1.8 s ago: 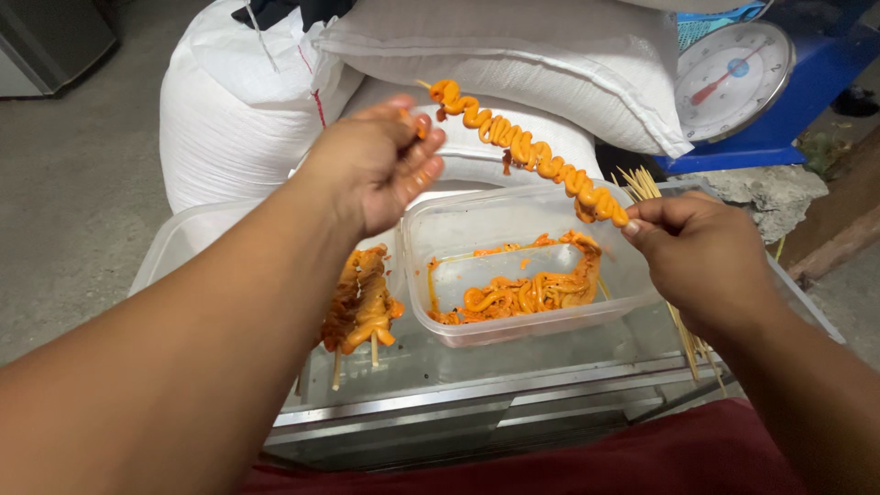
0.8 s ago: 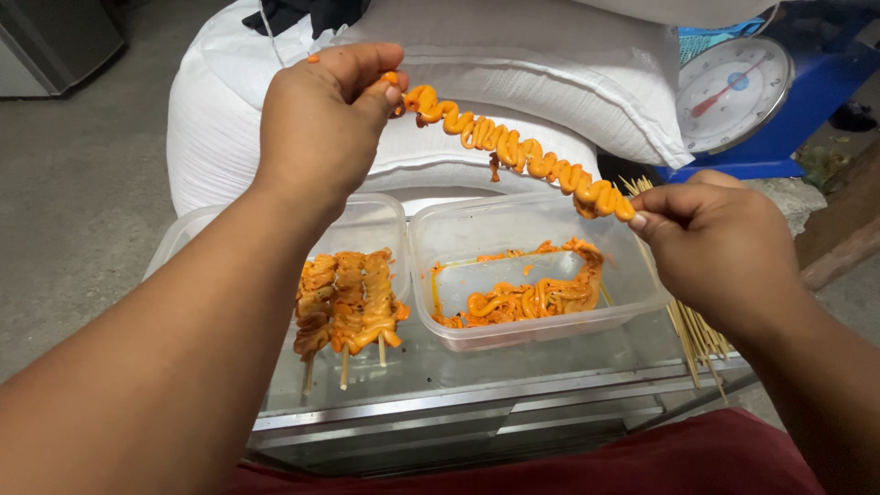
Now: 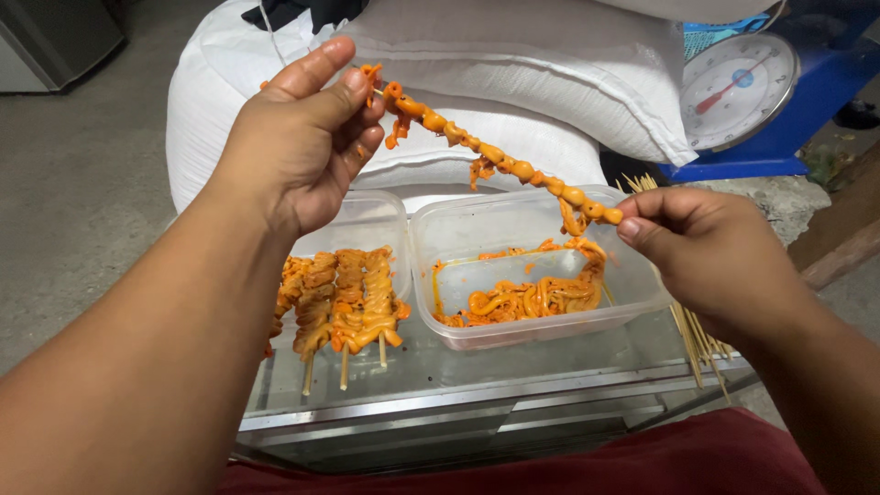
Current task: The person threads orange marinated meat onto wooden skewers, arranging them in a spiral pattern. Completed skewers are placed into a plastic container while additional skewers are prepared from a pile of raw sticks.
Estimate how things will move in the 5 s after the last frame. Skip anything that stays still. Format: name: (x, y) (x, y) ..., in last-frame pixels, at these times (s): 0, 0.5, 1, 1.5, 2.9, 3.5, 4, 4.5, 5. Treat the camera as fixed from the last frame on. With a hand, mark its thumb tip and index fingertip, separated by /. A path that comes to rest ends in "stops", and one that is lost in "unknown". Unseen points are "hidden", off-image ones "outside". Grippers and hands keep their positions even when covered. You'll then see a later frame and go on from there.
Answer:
wooden skewer with orange marinated meat: (498, 155) (499, 154) (502, 150) (510, 138) (508, 133) (511, 130) (506, 139) (508, 134) (511, 131)
left hand: (357, 77)/(349, 47) (360, 76)/outside (375, 70)/outside (371, 69)/outside (357, 20)/outside (369, 32)/outside (366, 18)/outside (346, 24)/(306, 5) (357, 13)/outside
right hand: (624, 227)/(619, 222) (636, 218)/(635, 231) (634, 221)/(637, 233) (636, 215)/(642, 233) (636, 214)/(642, 232) (641, 209)/(653, 237) stops

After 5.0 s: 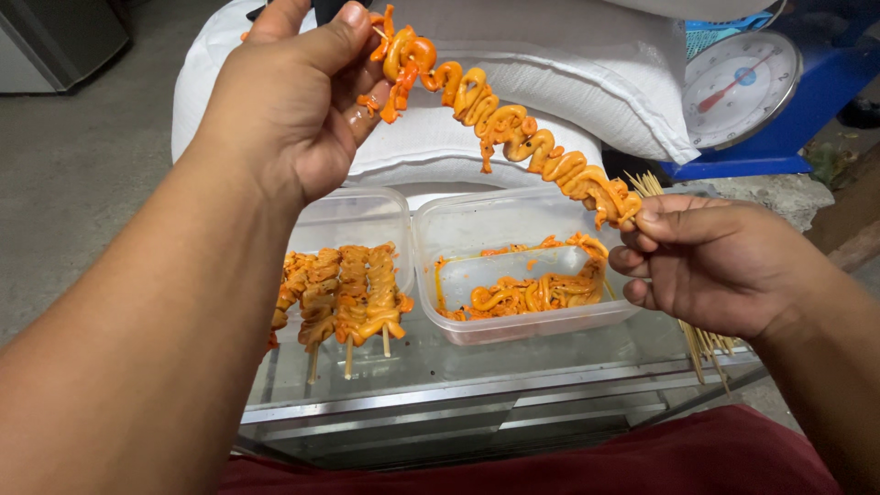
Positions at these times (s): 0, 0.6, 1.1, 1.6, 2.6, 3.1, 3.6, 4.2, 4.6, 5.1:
wooden skewer with orange marinated meat: (512, 128) (515, 130) (516, 131) (524, 122) (537, 127) (518, 140) (514, 146) (519, 142) (501, 151) (492, 157)
left hand: (358, 10)/outside (364, 11)/(362, 21) (382, 23)/(360, 22) (384, 23)/outside (499, 195)/(500, 150) (421, 43)/(438, 65) (449, 62)/(450, 78) (478, 100)/(478, 105) (454, 110)/(457, 93) (416, 75)/(432, 81)
right hand: (645, 209)/(657, 234) (653, 217)/(657, 226) (653, 213)/(661, 234) (657, 210)/(664, 233) (665, 211)/(680, 232) (637, 227)/(636, 239) (621, 239)/(608, 245) (624, 235)/(617, 241) (595, 246)/(596, 239) (595, 247)/(603, 230)

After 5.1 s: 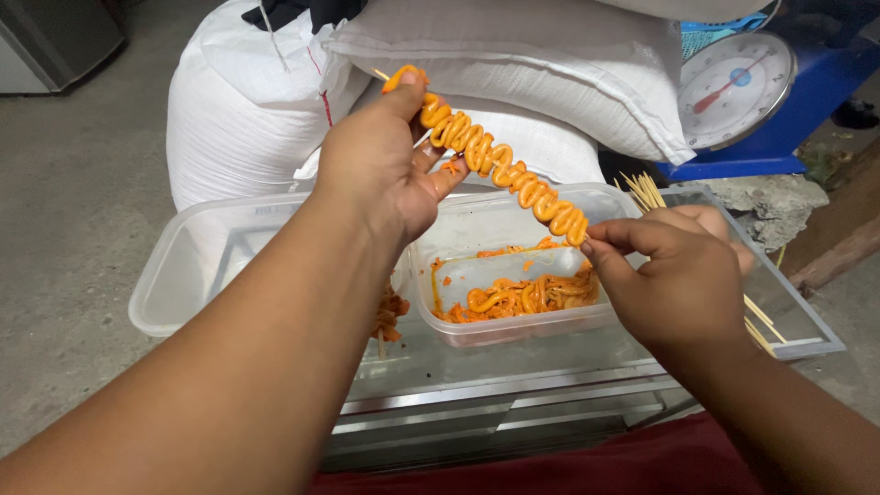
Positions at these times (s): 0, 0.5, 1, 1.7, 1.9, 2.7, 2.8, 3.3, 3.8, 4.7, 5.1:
wooden skewer with orange marinated meat: (488, 157) (498, 143) (493, 138) (492, 145) (489, 140) (479, 124) (482, 122) (478, 117) (485, 112) (479, 112) (476, 114)
left hand: (412, 75)/(428, 81) (410, 53)/(423, 58) (414, 48)/(424, 57) (424, 84)/(437, 94) (428, 76)/(441, 102) (466, 101)/(482, 123) (483, 124)/(498, 142) (500, 136)/(507, 143) (551, 191)/(545, 208) (560, 182)/(553, 195) (547, 166)/(530, 181)
right hand: (590, 246)/(598, 230) (605, 238)/(612, 224) (607, 232)/(613, 221) (611, 223)/(616, 211) (605, 220)/(613, 212) (589, 208)/(593, 204) (585, 207)/(592, 203) (551, 223)/(550, 227) (555, 216)/(557, 226) stops

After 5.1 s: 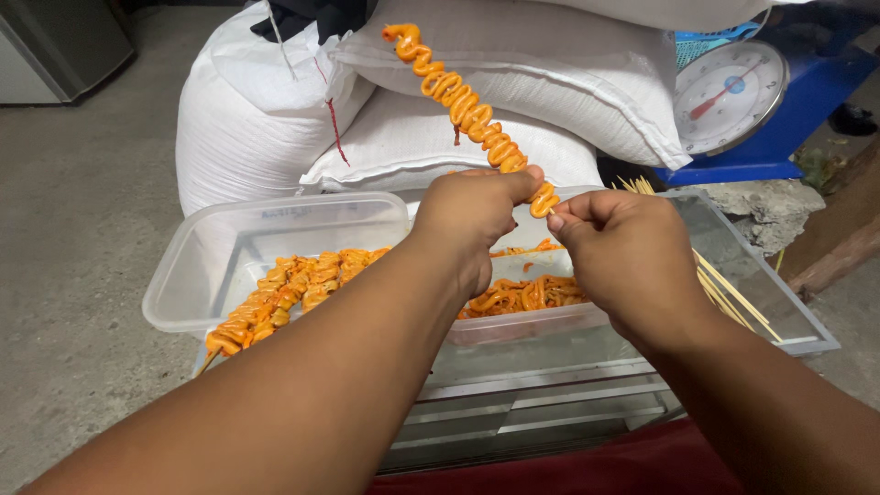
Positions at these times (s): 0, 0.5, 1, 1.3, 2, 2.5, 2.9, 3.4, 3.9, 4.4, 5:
wooden skewer with orange marinated meat: (474, 120) (472, 122) (479, 127) (473, 129) (474, 137) (472, 142) (442, 137) (342, 212) (218, 263) (235, 295) (230, 309)
left hand: (543, 170)/(526, 185) (519, 152)/(513, 169) (486, 155)/(491, 161) (510, 151)/(510, 165) (484, 134)/(485, 148) (482, 126)/(481, 140) (448, 116)/(440, 132) (356, 178)/(352, 194) (240, 233)/(240, 245) (254, 275)/(246, 281) (242, 293)/(234, 295)
right hand: (551, 219)/(552, 226) (550, 222)/(550, 227) (561, 224)/(558, 230) (555, 228)/(551, 233) (563, 232)/(561, 238) (556, 242)/(553, 247) (594, 221)/(585, 229) (558, 250)/(553, 257) (560, 254)/(558, 259) (563, 252)/(562, 259) (569, 250)/(566, 254)

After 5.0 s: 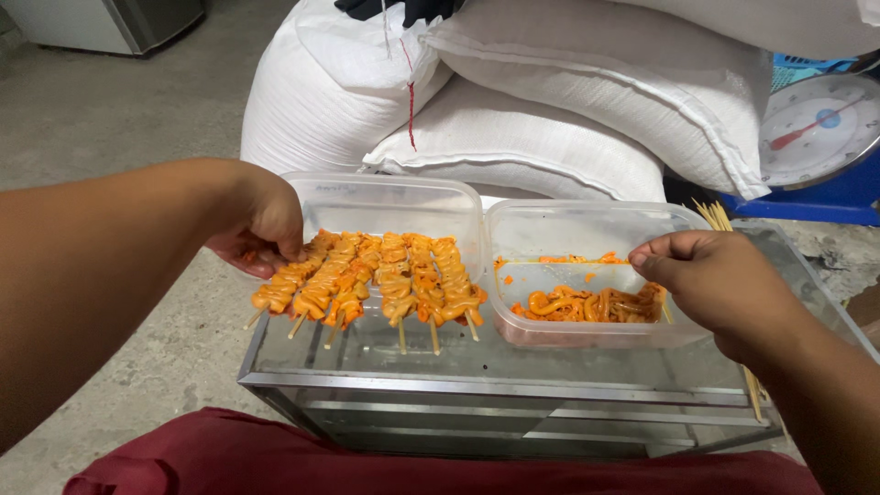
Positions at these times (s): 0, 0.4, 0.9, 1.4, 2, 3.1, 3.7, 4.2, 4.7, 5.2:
left hand: (302, 260)/(294, 261) (303, 264)/(295, 260) (307, 260)/(295, 261) (308, 256)/(295, 260) (309, 243)/(312, 235) (338, 228)/(320, 213) (339, 228)/(319, 212) (347, 225)/(328, 209) (351, 226)/(331, 211) (353, 232)/(335, 215)
right hand: (640, 263)/(635, 266) (640, 258)/(636, 263) (644, 255)/(639, 264) (638, 264)/(637, 262) (639, 262)/(641, 254) (742, 325)/(754, 319) (751, 309)/(767, 320) (755, 334)/(770, 338) (753, 335)/(762, 337) (776, 346)/(766, 338)

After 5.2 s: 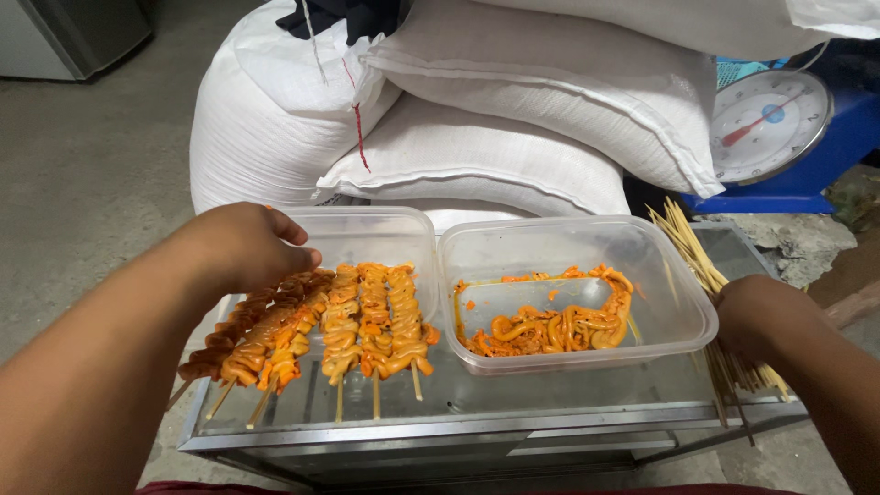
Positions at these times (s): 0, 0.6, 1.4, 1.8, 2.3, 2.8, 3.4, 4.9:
left hand: (314, 264)/(295, 246) (366, 279)/(344, 206) (391, 281)/(376, 205) (391, 282)/(377, 206) unknown
right hand: (745, 342)/(735, 334) (732, 341)/(729, 339) (728, 341)/(730, 341) (714, 338)/(731, 346) (697, 331)/(712, 345) (700, 323)/(715, 337) (692, 323)/(706, 335) (701, 263)/(706, 254)

